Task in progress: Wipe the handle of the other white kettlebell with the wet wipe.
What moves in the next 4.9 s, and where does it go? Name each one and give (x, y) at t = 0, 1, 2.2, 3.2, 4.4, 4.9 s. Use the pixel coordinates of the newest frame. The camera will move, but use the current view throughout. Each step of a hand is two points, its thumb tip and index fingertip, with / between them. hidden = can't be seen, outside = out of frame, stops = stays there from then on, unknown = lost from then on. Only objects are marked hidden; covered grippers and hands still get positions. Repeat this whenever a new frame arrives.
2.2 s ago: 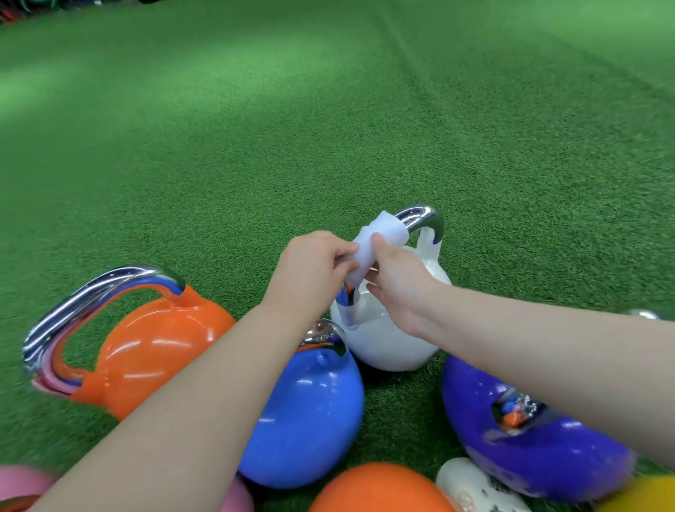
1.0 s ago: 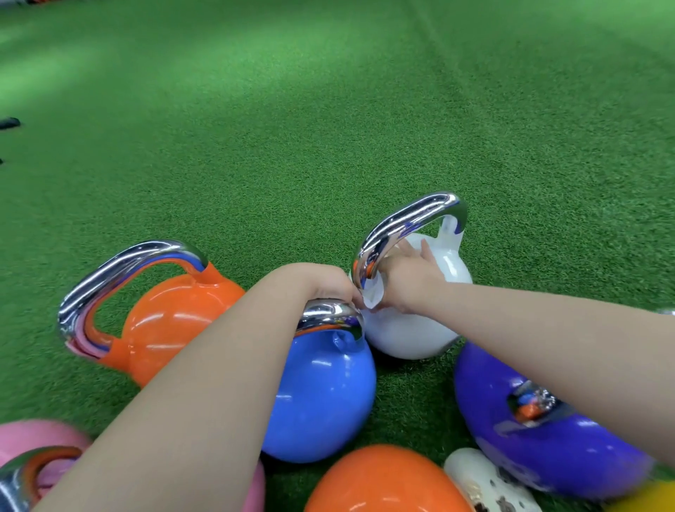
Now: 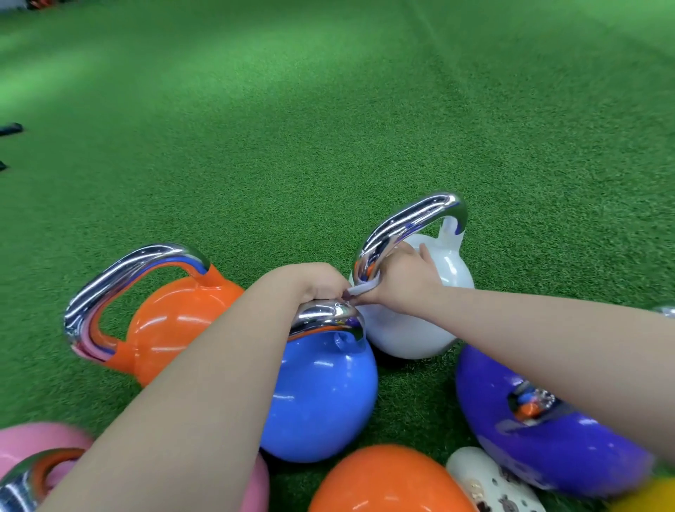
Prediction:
white wet wipe: (363, 287) (394, 240) (392, 229) (456, 212) (455, 216) (422, 189)
left hand: (346, 310)/(349, 310) (374, 252)/(373, 226) (367, 247)/(368, 255) (376, 249)/(376, 258) (384, 278)/(400, 271) (366, 233)/(377, 226)
right hand: (340, 298)/(366, 287) (412, 241)/(429, 247) (420, 218)/(404, 218) (442, 218)/(446, 218) (434, 226)/(431, 231) (397, 176)/(407, 217)

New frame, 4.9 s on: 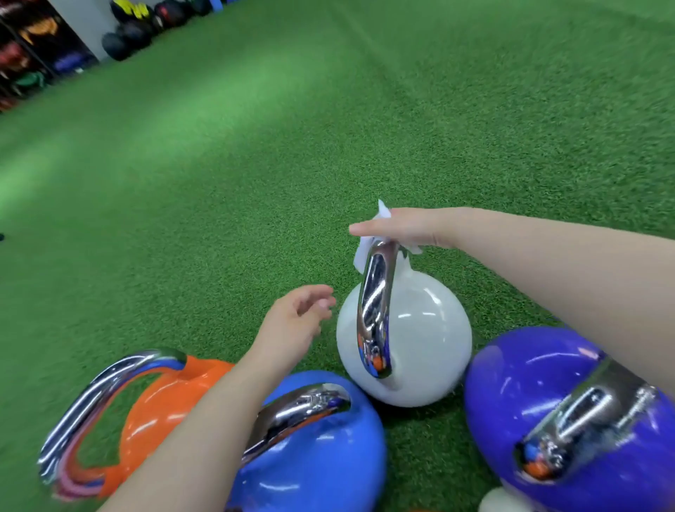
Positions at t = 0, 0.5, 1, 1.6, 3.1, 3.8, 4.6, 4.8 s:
white wet wipe: (373, 236) (381, 223) (401, 233) (397, 234) (380, 260) (395, 267) (383, 335) (381, 348)
left hand: (328, 296)/(337, 285) (369, 223)/(376, 242) (388, 256)/(387, 264) (401, 255)/(389, 266) (376, 271)/(387, 243) (374, 227)/(382, 248) (376, 330)/(382, 318) (391, 352)/(371, 333)
right hand: (344, 231)/(366, 267) (387, 226)/(385, 229) (404, 249)/(402, 250) (402, 249)/(392, 256) (444, 250)/(368, 236) (434, 246)/(385, 249) (416, 296)/(362, 314) (422, 290)/(377, 319)

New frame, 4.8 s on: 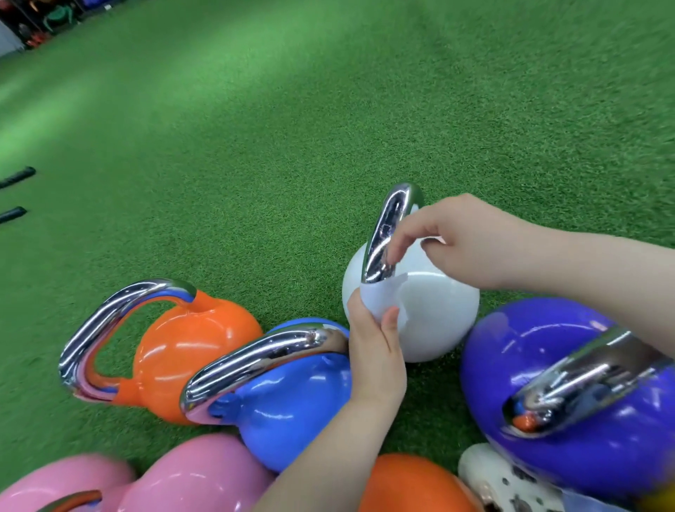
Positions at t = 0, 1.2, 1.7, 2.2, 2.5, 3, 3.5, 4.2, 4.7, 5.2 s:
white wet wipe: (384, 298) (397, 325) (385, 321) (396, 326) (394, 313) (393, 314) (397, 323) (388, 311) (420, 255) (415, 222)
left hand: (393, 302)/(376, 283) (416, 345)/(385, 327) (402, 318)/(366, 309) (406, 342)/(380, 318) (396, 324)/(371, 315) (405, 312)/(379, 302) (417, 353)/(380, 300) (397, 315)/(389, 285) (403, 269)/(388, 232) (403, 271)/(388, 239)
right hand: (433, 239)/(381, 263) (424, 314)/(389, 296) (423, 310)/(383, 289) (418, 306)/(387, 311) (413, 315)/(388, 298) (427, 298)/(400, 299) (417, 307)/(378, 288) (433, 332)/(401, 312) (437, 240)/(447, 239) (402, 230)/(418, 231)

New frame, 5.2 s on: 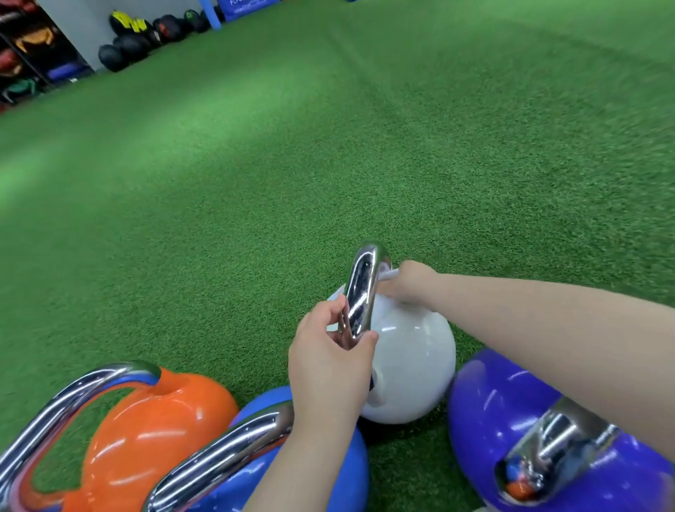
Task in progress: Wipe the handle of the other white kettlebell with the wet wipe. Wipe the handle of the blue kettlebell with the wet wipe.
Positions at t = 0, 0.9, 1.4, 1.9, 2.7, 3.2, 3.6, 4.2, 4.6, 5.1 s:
white wet wipe: (385, 277) (409, 295) (425, 347) outside (220, 474) (261, 453) (294, 410) (256, 430) (300, 413) (259, 441)
left hand: (378, 334)/(360, 304) (377, 330)/(358, 303) (314, 433)/(275, 390) outside (171, 503)/(153, 503) (267, 434)/(248, 432) (314, 416)/(277, 361) (248, 478)/(229, 431) (266, 461)/(264, 423) (272, 475)/(254, 396)
right hand: (373, 286)/(389, 286) (387, 283)/(401, 289) (385, 361)/(392, 331) outside/(227, 502) (187, 436)/(177, 409) (230, 364)/(229, 375) (279, 365)/(268, 384) (269, 396)/(249, 395) (336, 414)/(304, 375) (273, 452)/(259, 394)

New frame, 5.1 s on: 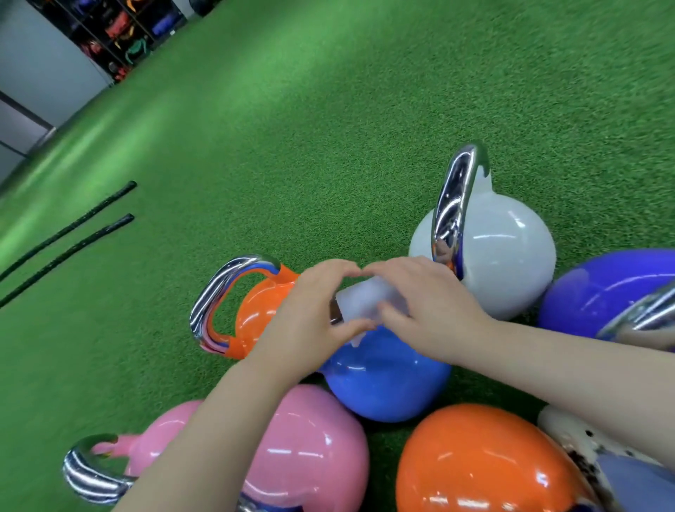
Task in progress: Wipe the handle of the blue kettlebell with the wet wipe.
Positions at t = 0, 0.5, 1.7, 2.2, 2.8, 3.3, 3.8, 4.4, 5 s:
white wet wipe: (366, 301) (350, 305) (412, 305) (420, 312) (397, 317) (407, 317) (422, 323) (417, 326) (393, 324)
left hand: (378, 322)/(361, 270) (341, 328)/(323, 295) (337, 349)/(318, 298) (338, 348)/(319, 297) (337, 350)/(318, 299) (337, 350)/(318, 298) (337, 349)/(317, 297) (338, 351)/(317, 299) (314, 377)/(278, 327)
right hand: (379, 306)/(364, 271) (375, 323)/(359, 303) (378, 309)/(385, 294) (389, 310)/(393, 299) (395, 305)/(387, 278) (391, 313)/(394, 298) (408, 322)/(407, 300) (402, 317)/(397, 295) (391, 316)/(365, 301)

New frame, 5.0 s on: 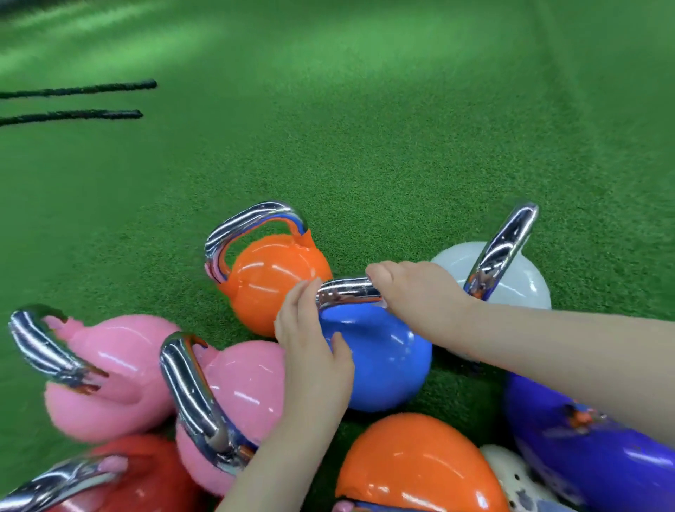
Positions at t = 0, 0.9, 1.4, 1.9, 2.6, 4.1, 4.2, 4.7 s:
white wet wipe: (408, 321) (385, 298) (395, 287) (325, 300) (337, 284) (323, 329) (323, 325) (328, 338)
left hand: (330, 336)/(315, 278) (368, 306)/(360, 260) (372, 307)/(371, 276) (348, 312)/(307, 270) (375, 315)/(376, 270) (328, 332)/(330, 322) (329, 324)/(327, 318) (321, 329)/(324, 294)
right hand: (406, 314)/(392, 291) (387, 296)/(381, 290) (402, 300)/(387, 280) (384, 282)/(354, 279) (379, 259)/(359, 259) (360, 245)/(363, 278) (358, 245)/(361, 279) (355, 242)/(357, 275)

